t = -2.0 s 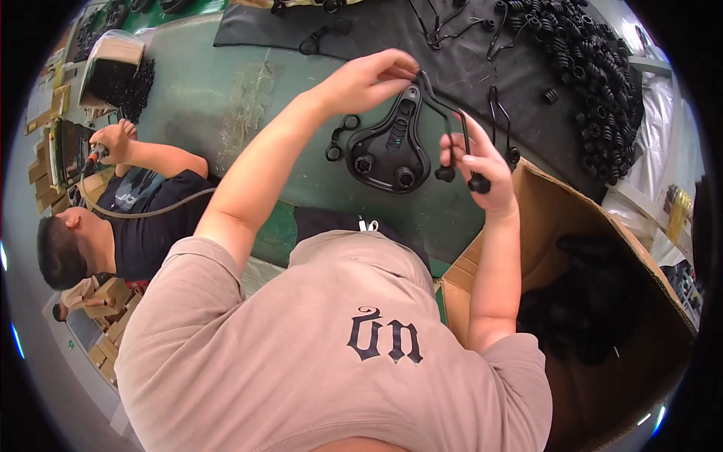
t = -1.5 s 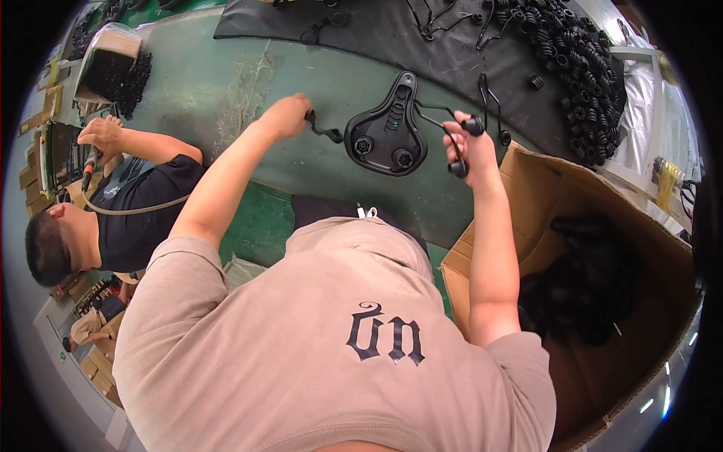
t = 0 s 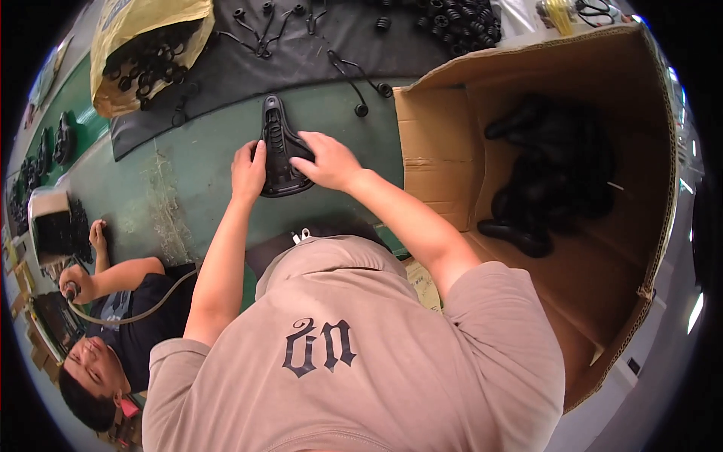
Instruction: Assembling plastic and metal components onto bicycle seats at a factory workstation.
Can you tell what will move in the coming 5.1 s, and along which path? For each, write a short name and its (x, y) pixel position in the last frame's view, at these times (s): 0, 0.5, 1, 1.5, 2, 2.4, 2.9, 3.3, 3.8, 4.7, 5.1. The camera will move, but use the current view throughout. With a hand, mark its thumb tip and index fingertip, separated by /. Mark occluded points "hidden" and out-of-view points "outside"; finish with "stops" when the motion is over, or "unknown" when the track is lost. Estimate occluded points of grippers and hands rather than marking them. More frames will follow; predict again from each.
black bicycle seat: (280, 156) (296, 147) (304, 145) (111, 210) stops
black bicycle seat: hidden hidden hidden hidden (399, 153) (268, 156) (290, 154) (285, 147) (286, 143) (281, 150) (281, 150)
black bicycle seat: hidden hidden hidden hidden (457, 198) (354, 171) (358, 137) stops
bent metal seat rail: (279, 149) (290, 146) (301, 140) (149, 169) (149, 169) (149, 169) (149, 169) (149, 169) (149, 169) hidden hidden
bent metal seat rail: (359, 82) (359, 82) (359, 82) (359, 82) (359, 82) (359, 82) (359, 82) (359, 82) (359, 82) (390, 74) (361, 122)
black plastic double-ring bracket: (282, 176) (307, 166) (299, 163) hidden hidden hidden hidden hidden hidden hidden hidden
black plastic double-ring bracket: (184, 104) (184, 104) (184, 104) (184, 104) (184, 104) (184, 104) (184, 104) (184, 104) (184, 104) (214, 84) (227, 140)
pair of black coil springs: hidden hidden hidden hidden hidden hidden (418, 4) (354, 37) (285, 161) (282, 172) (282, 172)
left hand: (263, 136)/(262, 137) (291, 173)/(291, 153) (271, 152)/(266, 148) (185, 218)/(190, 217) (333, 187)/(332, 148) (255, 151)/(251, 136) (284, 157)/(272, 137) (286, 148)/(277, 123) (287, 173)/(283, 152) (220, 100)/(201, 93) (234, 149)/(226, 156)
right hand: (299, 160)/(305, 134) (327, 170)/(327, 145) (434, 149)/(434, 141) (519, 140)/(517, 128) (410, 173)/(391, 145) (354, 116)/(347, 108) (411, 15)/(432, 11) (353, 54)/(361, 55) (289, 159)/(305, 157) (404, 91)/(402, 83) (366, 161)/(374, 137)

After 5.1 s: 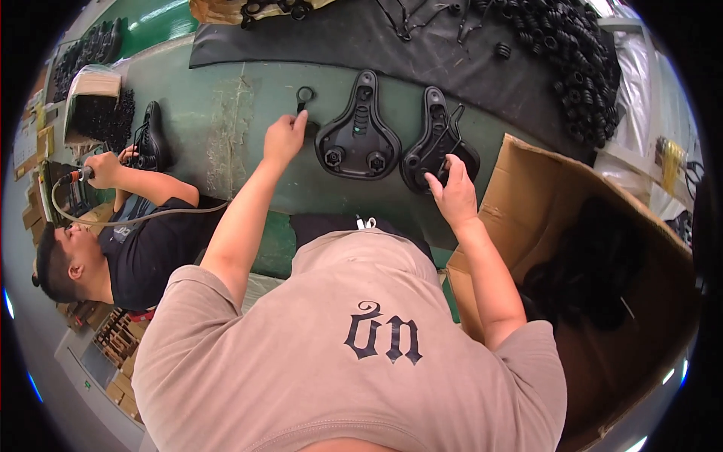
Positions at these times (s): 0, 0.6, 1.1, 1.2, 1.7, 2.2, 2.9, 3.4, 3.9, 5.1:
black bicycle seat: (359, 136) (359, 136) (364, 137) (365, 144) (358, 138) (359, 119) (254, 112) (145, 144) stops
black bicycle seat: (438, 149) (438, 149) (438, 149) (438, 149) (438, 149) (438, 149) (382, 136) (363, 133) (370, 143) (373, 140)
bent metal seat rail: (447, 141) (446, 141) (444, 128) (444, 119) (367, 112) (362, 108) (242, 109) (183, 103) (183, 103) hidden
black plastic double-ring bracket: (303, 104) (301, 103) (358, 159) (359, 164) (356, 154) hidden hidden hidden hidden hidden
pair of black coil springs: hidden hidden hidden hidden hidden hidden hidden (518, 29) (444, 69) (367, 162)
left hand: (301, 113)/(289, 116) (284, 121)/(283, 105) (343, 161)/(345, 138) (340, 165)/(344, 142) (339, 159)/(345, 137) (356, 113)/(343, 105) (230, 145)/(240, 144) (348, 123)/(332, 109) (363, 130)/(354, 103) (313, 24)/(282, 24)
right hand: (431, 174)/(447, 155) (437, 170)/(446, 156) (438, 118)/(466, 122) (437, 115)/(453, 116) (366, 104)/(381, 98) (349, 118)/(375, 90) (431, 117)/(441, 123) (505, 35)/(514, 34) (445, 82)/(446, 64) (460, 55)/(475, 35)

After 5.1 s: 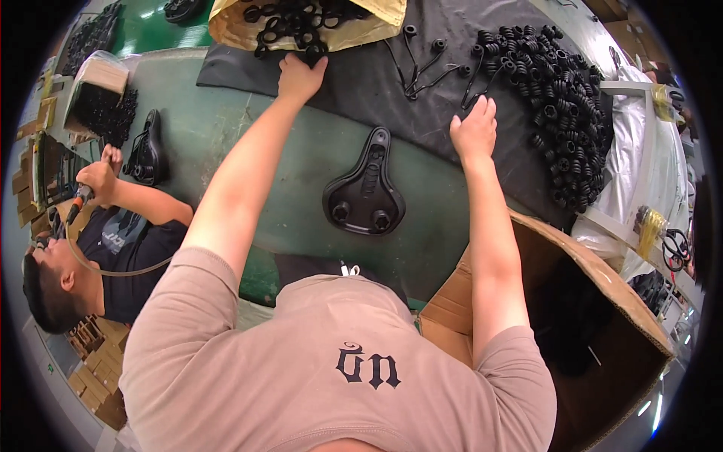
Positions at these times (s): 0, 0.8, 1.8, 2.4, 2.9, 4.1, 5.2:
black bicycle seat: (366, 192) (366, 192) (366, 192) (363, 187) (363, 186) (286, 150) (286, 150)
bent metal seat rail: (481, 84) (436, 248) (422, 227) (401, 203) (355, 194) (273, 145) (273, 145)
black plastic double-ring bracket: (307, 54) (298, 154) (294, 177) (360, 196) (356, 197) hidden hidden
left hand: (324, 63)/(294, 57) (287, 161)/(286, 155) (279, 182)/(277, 176) (341, 203)/(344, 182) (347, 204)/(347, 182) (256, 161)/(264, 162) (536, 198)/(534, 189)
right hand: (458, 115)/(476, 97) (459, 205)/(456, 201) (419, 251)/(427, 245) (410, 166)/(413, 167) (359, 159)/(381, 156) (457, 297)/(458, 299) (579, 366)/(577, 355)

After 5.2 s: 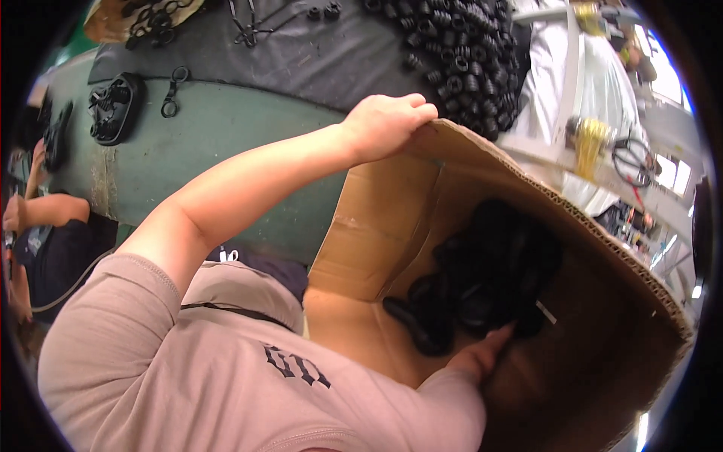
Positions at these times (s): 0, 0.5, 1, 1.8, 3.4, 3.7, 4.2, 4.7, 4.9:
black bicycle seat: hidden hidden hidden (387, 218) (227, 192) (242, 181) (266, 187) (257, 177) (244, 175)
black bicycle seat: hidden hidden hidden hidden (419, 204) (419, 204) (419, 204) (357, 168) (304, 160)
black bicycle seat: hidden hidden hidden hidden (455, 281) (461, 253) (479, 276) (373, 227) (336, 218)
large cardboard box: (491, 282) (485, 304) (491, 303) (481, 305) stops
left hand: (426, 124)/(420, 112) (413, 145)/(418, 140) (417, 137)/(416, 126) (399, 127)/(401, 117) (215, 182)/(232, 161) (220, 201)/(219, 169) (249, 193)/(242, 166) (269, 148)/(248, 128) (254, 150)/(236, 126)
right hand: (556, 356)/(553, 343) (533, 344)/(530, 342) (511, 352)/(516, 347) (506, 307)/(505, 274) (518, 288)/(517, 284) (530, 226)/(523, 230) (509, 250)/(528, 252) (422, 203)/(441, 200) (383, 183)/(404, 183)

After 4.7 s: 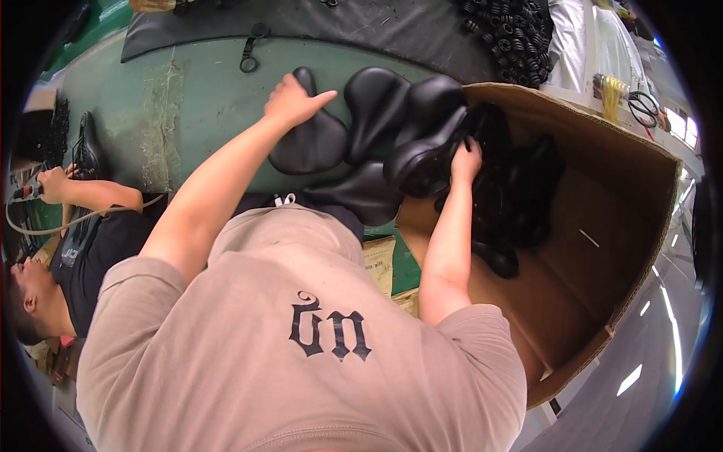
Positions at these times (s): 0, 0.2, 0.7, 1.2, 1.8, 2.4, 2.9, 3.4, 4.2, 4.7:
black bicycle seat: (307, 131) (292, 131) (251, 123) (246, 132) (253, 139) (271, 135) (270, 114) (273, 118) (269, 126) (265, 131)
black bicycle seat: (364, 192) (364, 192) (364, 192) (359, 178) (323, 124) stops
black bicycle seat: (433, 107) (403, 97) stops
black bicycle seat: (427, 162) (408, 154) (450, 154) stops
black plastic double-ring bracket: (253, 47) (253, 47) (253, 47) (253, 47) (253, 47) (253, 47) (253, 47) (253, 47) (253, 47) (240, 58)
pair of black coil springs: hidden hidden hidden hidden hidden (476, 18) (272, 111) (260, 139) (268, 137) (257, 143)
left hand: (320, 100)/(287, 85) (300, 104)/(272, 85) (230, 108)/(234, 97) (227, 125)/(223, 112) (234, 124)/(231, 111) (248, 122)/(243, 111) (264, 131)/(268, 100) (246, 149)/(247, 126) (266, 153)/(264, 125) (224, 71)/(224, 54)
right hand: (458, 138)/(472, 134) (435, 122)/(446, 122) (478, 105)/(485, 104) (342, 187)/(325, 166) (377, 36)/(369, 33) (457, 16)/(478, 25) (274, 125)/(284, 99) (286, 151)/(282, 131) (338, 12)/(335, 3) (371, 3)/(353, 9)

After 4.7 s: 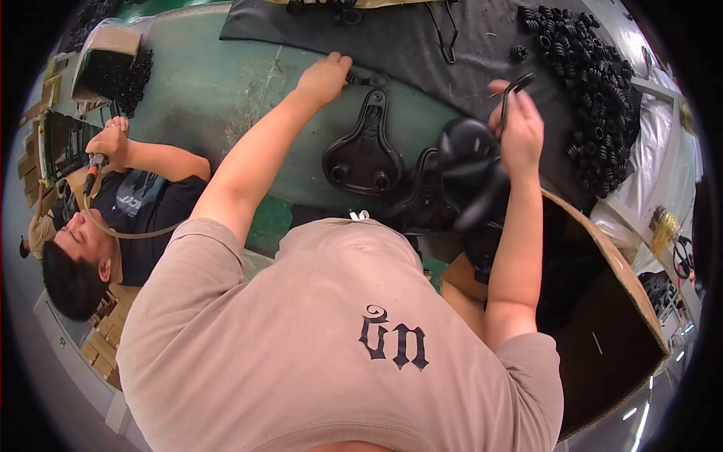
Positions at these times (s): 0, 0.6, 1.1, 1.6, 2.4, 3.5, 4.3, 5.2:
black bicycle seat: (365, 153) (374, 143) (377, 126) (377, 124) (176, 95) stops
black bicycle seat: (425, 198) (425, 198) (425, 198) (425, 198) (372, 139) (384, 149) (380, 146) (383, 143)
bent metal seat rail: (508, 104) (396, 212) (370, 138) (380, 118) (229, 59) hidden hidden hidden
bent metal seat rail: (444, 32) (444, 32) (444, 32) (444, 32) (444, 32) (444, 32) (444, 32) (458, 16)
black plastic double-ring bracket: (364, 78) (367, 170) hidden hidden hidden hidden hidden hidden
bunch of black plastic ring brackets: hidden hidden hidden hidden hidden hidden outside (329, 89)
pair of black coil springs: hidden hidden hidden hidden hidden (394, 148) (372, 169) (375, 164)
left hand: (343, 80)/(346, 63) (348, 176)/(353, 154) (353, 165)/(357, 139) (366, 108)/(360, 106) (351, 129)/(343, 117) (371, 155)/(378, 137) (367, 63)/(356, 57) (324, 105)/(320, 89)
right hand: (505, 92)/(487, 90) (392, 211)/(421, 181) (359, 126)/(397, 111) (379, 128)/(398, 109) (496, 46)/(518, 48) (400, 170)/(403, 151) (389, 189)/(392, 182) (456, 36)/(472, 32)

